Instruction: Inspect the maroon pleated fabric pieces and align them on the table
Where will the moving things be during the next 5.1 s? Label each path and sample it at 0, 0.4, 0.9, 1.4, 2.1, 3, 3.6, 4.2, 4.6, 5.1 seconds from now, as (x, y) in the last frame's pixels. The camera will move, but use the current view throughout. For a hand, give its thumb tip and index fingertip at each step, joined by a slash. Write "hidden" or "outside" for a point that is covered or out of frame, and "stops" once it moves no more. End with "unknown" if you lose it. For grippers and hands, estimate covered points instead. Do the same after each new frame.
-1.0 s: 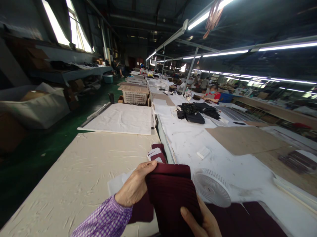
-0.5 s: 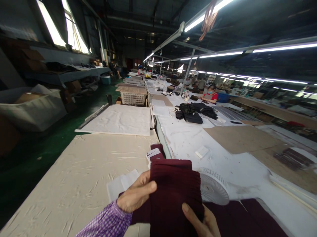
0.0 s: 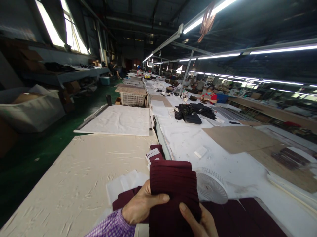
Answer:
stack of maroon fabric pieces: (173, 196) (172, 203) (176, 213) (174, 204) (182, 206) (183, 202) (210, 213) outside outside outside
left hand: (171, 198)/(172, 181) (173, 202)/(178, 186) (176, 214)/(184, 195) (171, 196)/(174, 183) (166, 172)/(175, 174) (167, 176)/(175, 166) (205, 204)/(198, 184) (240, 227)/(234, 214) (235, 225)/(231, 210) (232, 223)/(230, 209)
right hand: (181, 204)/(175, 196) (186, 197)/(188, 182) (182, 193)/(183, 185) (187, 207)/(182, 191) (193, 203)/(189, 193) (194, 200)/(188, 188) (229, 216)/(225, 206) outside outside outside

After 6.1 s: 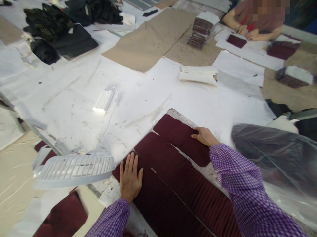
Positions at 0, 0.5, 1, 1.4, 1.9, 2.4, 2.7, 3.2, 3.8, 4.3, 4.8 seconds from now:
right hand: (191, 134)/(192, 133) (191, 135)/(192, 132) (191, 136)/(193, 134) (191, 136)/(193, 133) (192, 136)/(193, 133) (189, 136)/(184, 132) (183, 142)/(177, 141) (189, 150)/(182, 148) (193, 151)/(186, 148) (186, 147)/(184, 144) (189, 147)/(190, 141)

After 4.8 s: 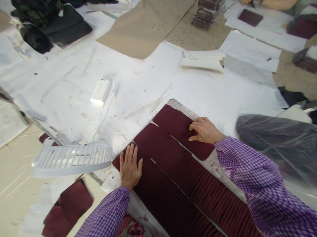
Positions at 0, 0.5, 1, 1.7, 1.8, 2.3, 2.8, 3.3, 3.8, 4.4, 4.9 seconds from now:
right hand: (190, 139)/(191, 132) (201, 131)/(200, 125) (206, 137)/(212, 141) (205, 137)/(207, 138) (205, 136)/(207, 138) (205, 136)/(206, 135) (205, 135)/(207, 137) (204, 135)/(197, 127) (204, 136)/(203, 133) (206, 138)/(208, 139) (206, 137)/(204, 129)

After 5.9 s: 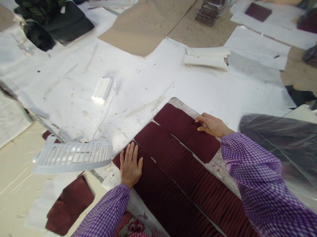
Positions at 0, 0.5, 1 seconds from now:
right hand: (199, 127)/(196, 124) (204, 134)/(210, 133) (208, 137)/(217, 141)

